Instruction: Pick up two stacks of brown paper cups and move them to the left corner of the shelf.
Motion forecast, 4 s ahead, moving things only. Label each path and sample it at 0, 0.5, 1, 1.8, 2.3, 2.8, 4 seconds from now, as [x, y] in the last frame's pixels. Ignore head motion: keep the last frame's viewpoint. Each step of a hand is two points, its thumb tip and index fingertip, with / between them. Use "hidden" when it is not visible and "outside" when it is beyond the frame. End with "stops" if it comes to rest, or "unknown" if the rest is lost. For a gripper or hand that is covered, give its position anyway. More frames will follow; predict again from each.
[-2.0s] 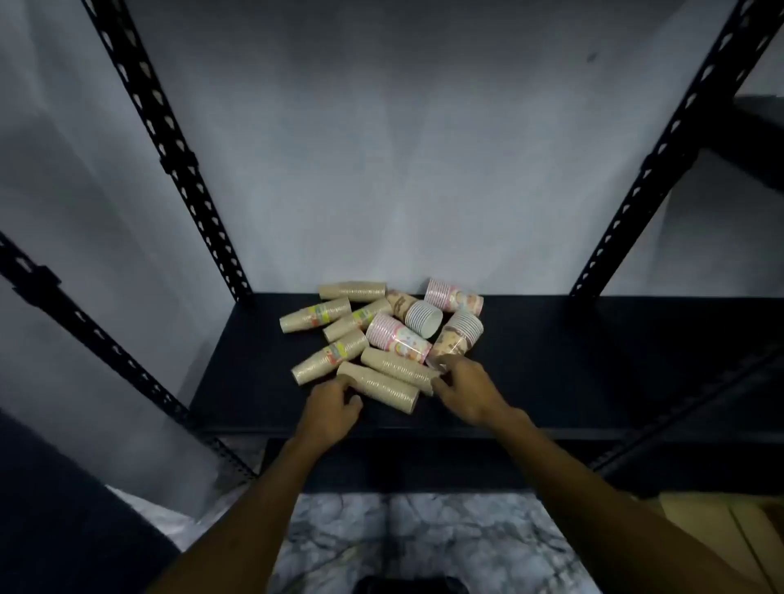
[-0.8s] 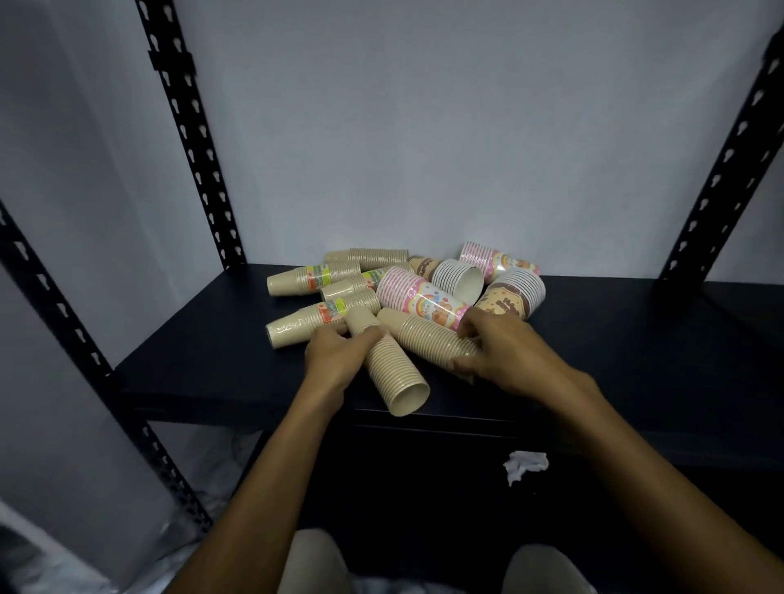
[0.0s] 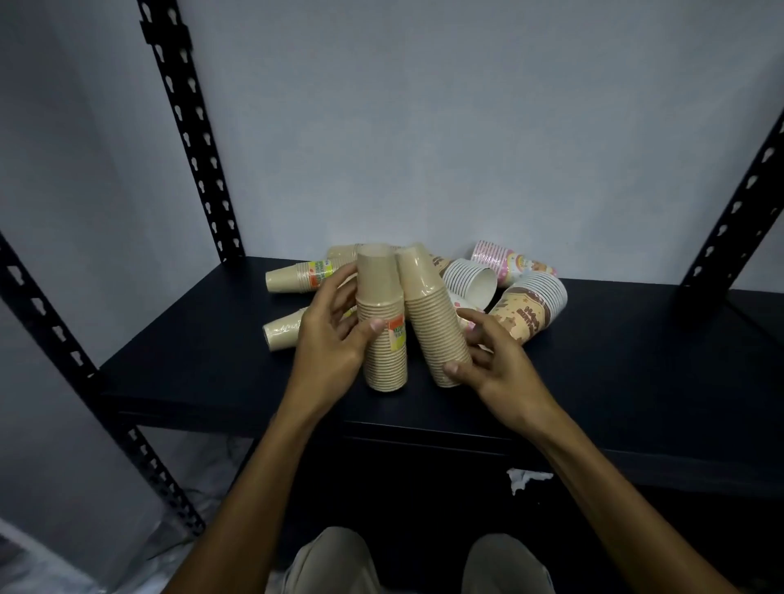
stack of brown paper cups: [382, 318] [380, 313] [380, 311] [387, 310] [355, 317] [197, 337] [152, 280]
stack of brown paper cups: [432, 316] [443, 312] [441, 311] [432, 310] [399, 316] [237, 330] [184, 266]
left hand: [382, 323]/[363, 267] [387, 330]/[365, 293] [391, 344]/[373, 313] [397, 352]/[377, 316] [365, 359]/[347, 322] [223, 378]/[199, 349] [175, 325]/[150, 298]
right hand: [446, 367]/[451, 313] [441, 364]/[443, 313] [424, 355]/[450, 309] [415, 363]/[441, 307] [401, 368]/[408, 321] [260, 380]/[257, 332] [206, 312]/[211, 287]

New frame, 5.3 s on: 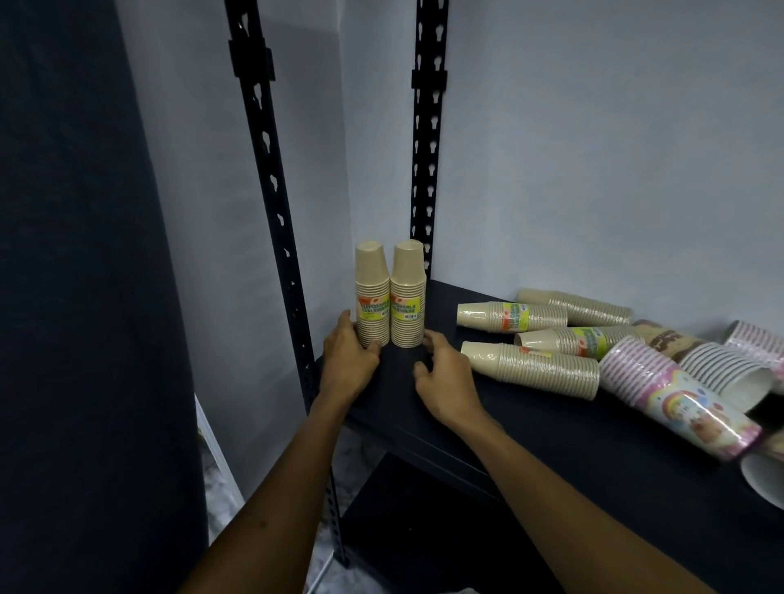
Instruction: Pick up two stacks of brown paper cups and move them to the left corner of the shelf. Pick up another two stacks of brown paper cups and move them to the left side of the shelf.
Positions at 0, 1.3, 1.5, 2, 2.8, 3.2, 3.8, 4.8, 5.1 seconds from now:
stack of brown paper cups: [532, 369] [541, 369] [541, 360] [516, 323] [499, 328] [501, 327] [493, 326] [476, 334] [420, 337]
stack of brown paper cups: [576, 342] [572, 342] [568, 339] [574, 291] [542, 331] [544, 333] [535, 330] [519, 336] [463, 336]
left hand: [378, 342]/[361, 318] [482, 365]/[481, 344] [479, 356]/[477, 334] [486, 295]/[471, 257] [497, 363]/[478, 338] [486, 362]/[477, 332] [476, 358]/[474, 329] [476, 371]/[465, 344] [427, 376]/[412, 345]
right hand: [419, 363]/[424, 326] [586, 333]/[582, 318] [579, 355]/[572, 327] [567, 302]/[568, 280] [525, 360]/[534, 327] [521, 370]/[544, 331] [517, 371]/[537, 338] [510, 377]/[517, 340] [458, 374]/[461, 337]

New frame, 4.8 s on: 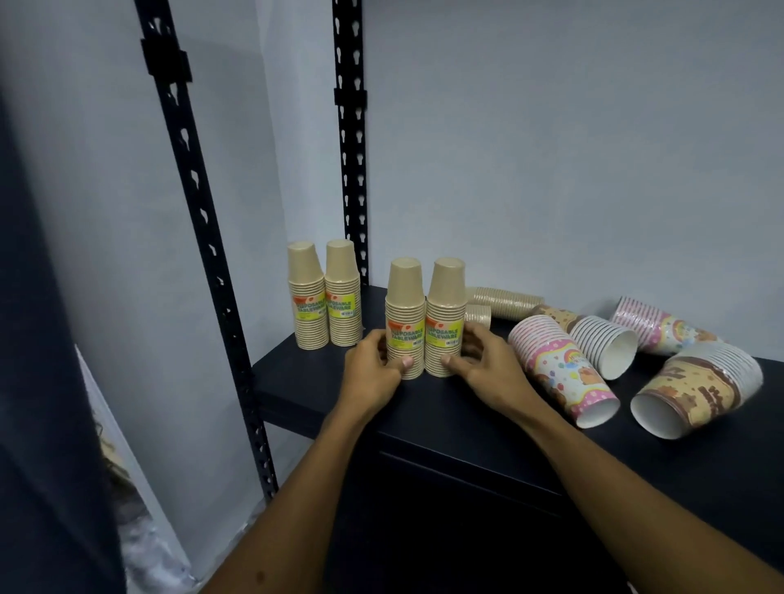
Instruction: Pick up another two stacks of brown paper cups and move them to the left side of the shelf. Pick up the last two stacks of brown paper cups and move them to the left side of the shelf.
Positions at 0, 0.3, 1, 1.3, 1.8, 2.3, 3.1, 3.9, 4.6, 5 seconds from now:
stack of brown paper cups: [405, 318] [355, 325] [308, 315] stops
stack of brown paper cups: [445, 317] [394, 321] [348, 310] stops
stack of brown paper cups: [475, 316] [475, 316] [475, 316] [475, 316] [475, 316] [475, 316] [475, 316] [475, 316] [448, 307] [461, 286]
stack of brown paper cups: [499, 303] [499, 303] [499, 303] [499, 303] [499, 303] [499, 303] [499, 303] [499, 303] [493, 298] [499, 283]
left hand: [411, 358]/[400, 334] [365, 366]/[350, 339] [319, 351]/[301, 332] [320, 359]/[300, 326] [317, 362]/[301, 334] [317, 367]/[299, 333] [385, 405]/[380, 405] [432, 353]/[417, 317] [444, 324]/[431, 292] [458, 301]/[430, 275]
right hand: [442, 359]/[446, 325] [394, 361]/[395, 326] [355, 347]/[355, 316] [346, 351]/[353, 316] [350, 353]/[359, 321] [352, 354]/[360, 326] [459, 403]/[461, 406] [535, 308]/[531, 298] [518, 313]/[522, 296] [520, 286]/[533, 278]

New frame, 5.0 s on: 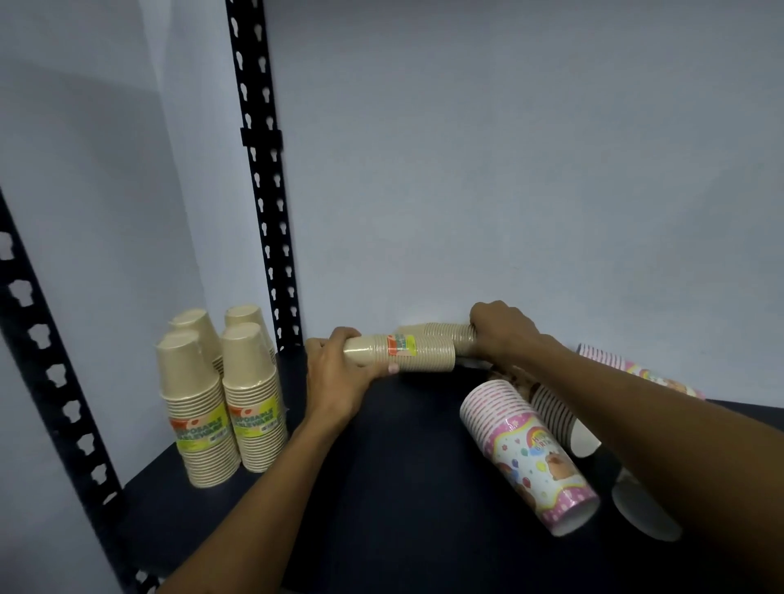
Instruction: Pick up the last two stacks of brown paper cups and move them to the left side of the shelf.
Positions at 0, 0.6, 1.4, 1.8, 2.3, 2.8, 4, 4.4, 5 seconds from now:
stack of brown paper cups: [399, 352] [365, 337] [368, 378] [386, 354] [384, 354] [384, 355] [385, 355] [380, 360] [324, 404]
stack of brown paper cups: [446, 338] [407, 305] [410, 368] [427, 354] [425, 353] [425, 355] [425, 355] [420, 359] [373, 397]
left hand: [398, 367]/[364, 337] [378, 318]/[319, 256] [389, 396]/[355, 362] [380, 374]/[375, 349] [386, 382]/[374, 355] [394, 394]/[374, 359] [390, 400]/[375, 367] [387, 405]/[372, 371] [337, 455]/[321, 415]
right hand: [469, 341]/[483, 332] [427, 346]/[425, 304] [404, 399]/[418, 352] [427, 385]/[430, 342] [422, 387]/[428, 348] [414, 389]/[427, 349] [421, 390]/[430, 353] [416, 395]/[427, 356] [373, 449]/[383, 394]

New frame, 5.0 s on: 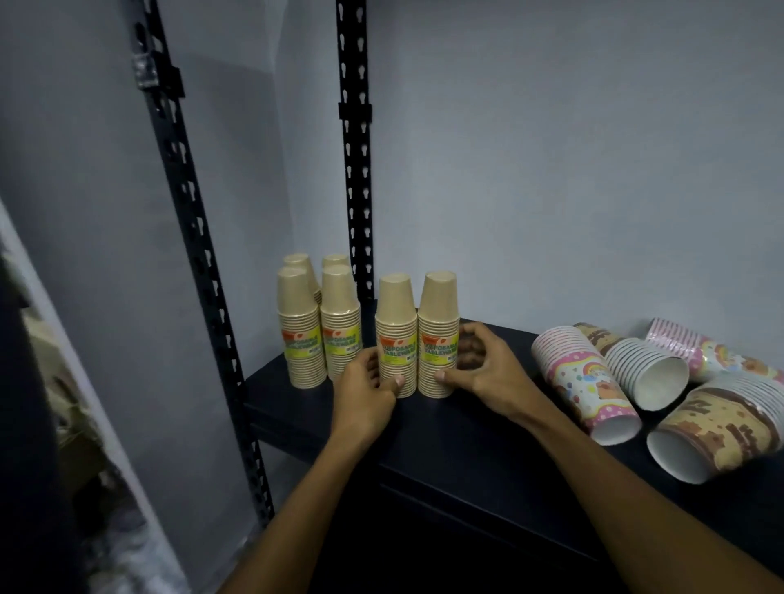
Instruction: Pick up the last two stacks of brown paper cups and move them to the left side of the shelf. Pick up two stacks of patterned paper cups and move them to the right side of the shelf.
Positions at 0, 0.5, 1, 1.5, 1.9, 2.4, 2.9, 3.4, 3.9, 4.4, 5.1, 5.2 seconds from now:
stack of brown paper cups: [397, 336] [317, 356] [299, 354] [296, 353] [297, 351] [299, 349] [303, 355] stops
stack of brown paper cups: [437, 334] [362, 356] [342, 353] [341, 350] stops
stack of pink patterned cups: [584, 383] [584, 383] [584, 383] [584, 383] [584, 383] [584, 383] [584, 383] [584, 383] [584, 383] [584, 383] [600, 392] [608, 392]
stack of brown patterned cups: [720, 427] [720, 427] [720, 427] [720, 427] [720, 427] [720, 427] [720, 427] [720, 427] [720, 427] [720, 427] [701, 429] [710, 428]
left hand: [404, 377]/[392, 346] [323, 407]/[315, 370] [305, 400]/[298, 365] [306, 404]/[289, 374] [306, 401]/[290, 371] [308, 398]/[295, 371] [306, 405]/[278, 374] [341, 438]/[338, 447] [492, 457]/[487, 461] [572, 448]/[571, 420] [555, 406]/[604, 361] [572, 412]/[606, 358]
right hand: [434, 376]/[446, 335] [360, 405]/[372, 358] [340, 397]/[354, 355] [345, 402]/[358, 369] [349, 401]/[359, 371] [349, 400]/[359, 374] [353, 402]/[369, 374] [427, 433]/[429, 431] [599, 511]/[596, 516] outside [742, 467]/[714, 386] [737, 470]/[728, 386]

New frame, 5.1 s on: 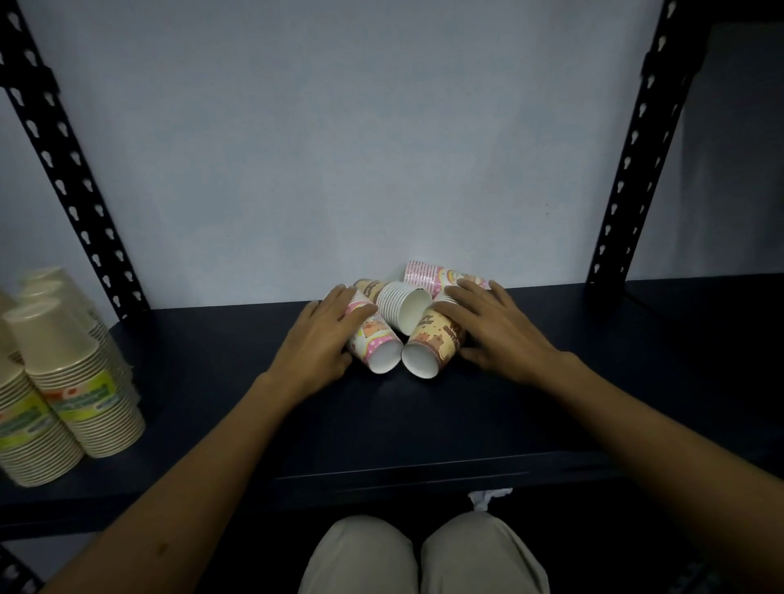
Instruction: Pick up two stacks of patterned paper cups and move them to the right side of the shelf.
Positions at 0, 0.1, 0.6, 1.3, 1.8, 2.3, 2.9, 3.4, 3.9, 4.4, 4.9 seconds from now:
stack of pink patterned cups: [371, 334] [374, 332] [380, 322] [382, 321] [381, 322] [380, 322] [380, 321] [410, 323] [519, 314] [579, 290] [588, 279]
stack of brown patterned cups: [436, 338] [439, 335] [437, 317] [441, 321] [439, 320] [438, 321] [439, 321] [469, 324] [588, 318] [650, 294] [651, 282]
left hand: [342, 358]/[369, 308] [353, 359]/[367, 305] [391, 335]/[383, 304] [394, 362]/[366, 321] [393, 361]/[364, 319] [392, 361]/[362, 319] [382, 354]/[368, 314] [412, 357]/[396, 317] [521, 346]/[506, 309] [573, 319]/[568, 288] [587, 305]/[582, 280]
right hand: [465, 354]/[438, 303] [460, 358]/[444, 301] [429, 341]/[436, 310] [445, 361]/[448, 311] [443, 357]/[449, 311] [440, 354]/[450, 311] [440, 352]/[453, 306] [469, 356]/[485, 310] [578, 352]/[597, 310] [632, 328]/[662, 294] [635, 315]/[666, 286]

